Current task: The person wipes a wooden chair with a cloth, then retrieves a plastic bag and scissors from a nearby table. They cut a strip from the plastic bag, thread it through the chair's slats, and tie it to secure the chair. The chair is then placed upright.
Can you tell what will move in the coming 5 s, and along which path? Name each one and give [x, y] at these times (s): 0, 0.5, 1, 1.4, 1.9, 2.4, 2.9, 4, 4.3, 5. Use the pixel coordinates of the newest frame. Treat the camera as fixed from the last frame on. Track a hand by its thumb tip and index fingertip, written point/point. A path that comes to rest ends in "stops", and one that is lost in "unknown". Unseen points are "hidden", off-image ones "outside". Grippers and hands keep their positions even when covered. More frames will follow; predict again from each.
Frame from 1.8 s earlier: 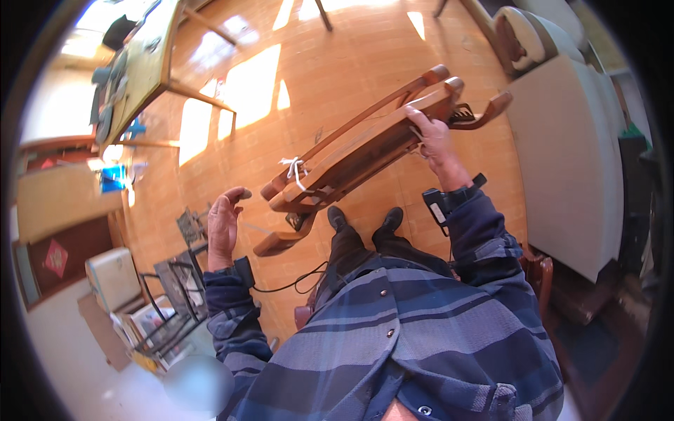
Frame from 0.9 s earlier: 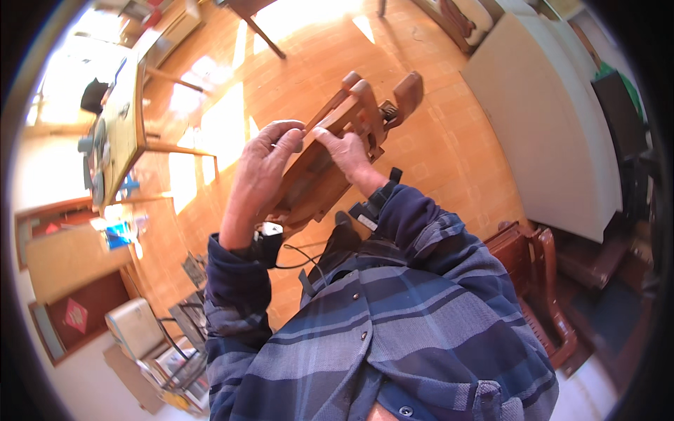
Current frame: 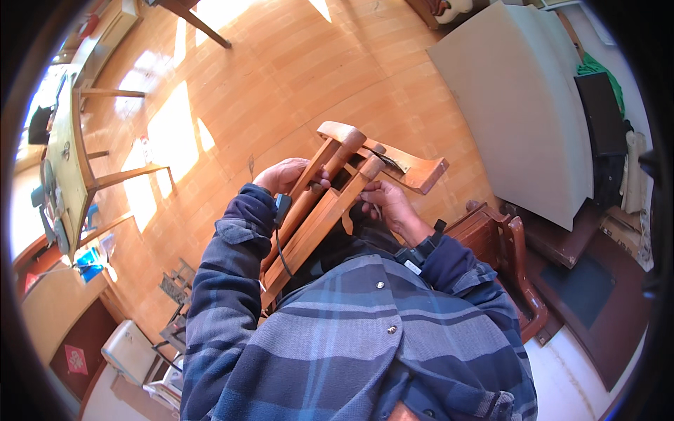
folded wooden chair: [316, 219] [320, 223] [324, 221] [325, 222] [324, 222] [325, 228] [323, 220] [332, 245] [308, 232] [320, 224]
white plastic strip: hidden [351, 198] [350, 196] [348, 192] [343, 189] [345, 196] [352, 202] [351, 198] [335, 163] [332, 174]
left hand: [319, 163]/[325, 174] [328, 166]/[336, 184] [331, 164]/[342, 186] [326, 164]/[336, 180] [318, 165]/[320, 166] [320, 164]/[325, 167] [368, 221]/[373, 227] [342, 180]/[349, 182] [356, 178]/[356, 175] [325, 161]/[329, 159]
right hand: [363, 192]/[361, 190] [358, 195]/[355, 194] [362, 232]/[345, 194] [352, 226]/[344, 190] [402, 227]/[407, 223] [352, 169]/[357, 174] [312, 160]/[320, 158] [359, 202]/[353, 181] [343, 189]/[345, 174] [342, 186]/[334, 174]

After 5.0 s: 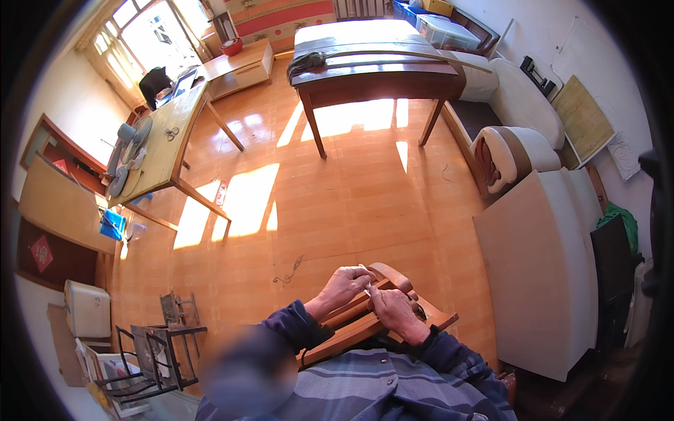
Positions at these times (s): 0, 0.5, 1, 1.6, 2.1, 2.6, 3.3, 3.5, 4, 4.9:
white plastic strip: [370, 288] [365, 291] [363, 290] [358, 304] [356, 300] [361, 294] [379, 315] [379, 318] [378, 312] [375, 308]
left hand: [370, 276]/[372, 277] [360, 276]/[367, 277] [351, 276]/[360, 281] [369, 288]/[359, 297] [361, 299]/[364, 297] [369, 281]/[359, 285] [368, 284]/[362, 289] [370, 291]/[365, 297] [371, 293]/[366, 300] [356, 290]/[354, 296]
right hand: [372, 299]/[370, 290] [359, 300]/[372, 304] [370, 291]/[370, 299] [370, 299]/[368, 295] [366, 294]/[366, 289] [376, 305]/[378, 305] [391, 339]/[401, 353] [389, 343]/[399, 353] [393, 341]/[385, 331] [393, 322]/[394, 319]

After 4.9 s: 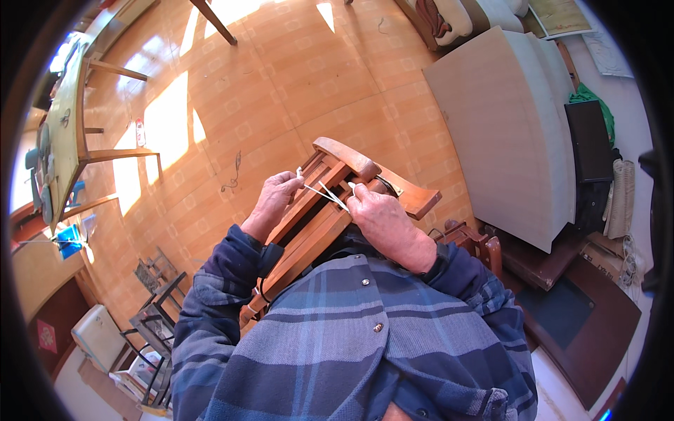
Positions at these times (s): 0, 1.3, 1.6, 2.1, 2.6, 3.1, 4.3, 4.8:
folded wooden chair: [313, 226] [294, 236] [298, 236] [298, 230] [295, 234] [301, 242] [302, 233] [298, 236]
left hand: [303, 179]/[303, 187] [337, 196]/[336, 189] [335, 196]/[336, 190] [332, 198]/[329, 193] [322, 204]/[324, 198] [326, 224]/[306, 219] [330, 152]/[338, 164] [347, 213]/[343, 207]
right hand: [359, 211]/[359, 207] [341, 200]/[341, 198] [339, 201]/[339, 197] [340, 200]/[340, 197] [337, 198]/[339, 196] [343, 196]/[346, 196] [340, 205]/[345, 207] [346, 208]/[344, 213]

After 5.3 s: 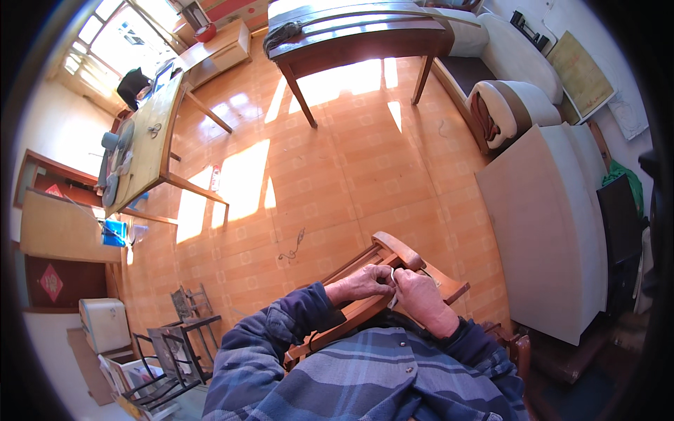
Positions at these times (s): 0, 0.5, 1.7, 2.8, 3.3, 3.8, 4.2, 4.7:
folded wooden chair: [353, 308] [355, 309] [355, 301] [317, 265] [302, 259] [301, 240] [335, 205] [410, 199]
white plastic strip: [394, 284] [392, 283] [391, 286] [345, 220] [341, 213] [347, 196] [411, 187] [469, 258]
left hand: [394, 292]/[393, 289] [394, 287]/[399, 285] [368, 271]/[364, 270] [183, 327]/[192, 326] [198, 326]/[210, 311] [187, 293]/[196, 281] [204, 191]/[220, 182] [352, 78]/[356, 83]
right hand: [398, 284]/[398, 280] [399, 290]/[398, 288] [426, 322]/[432, 313] [385, 209]/[394, 210] [381, 203]/[392, 204] [393, 189]/[404, 193] [459, 206]/[469, 214] [454, 318]/[467, 318]

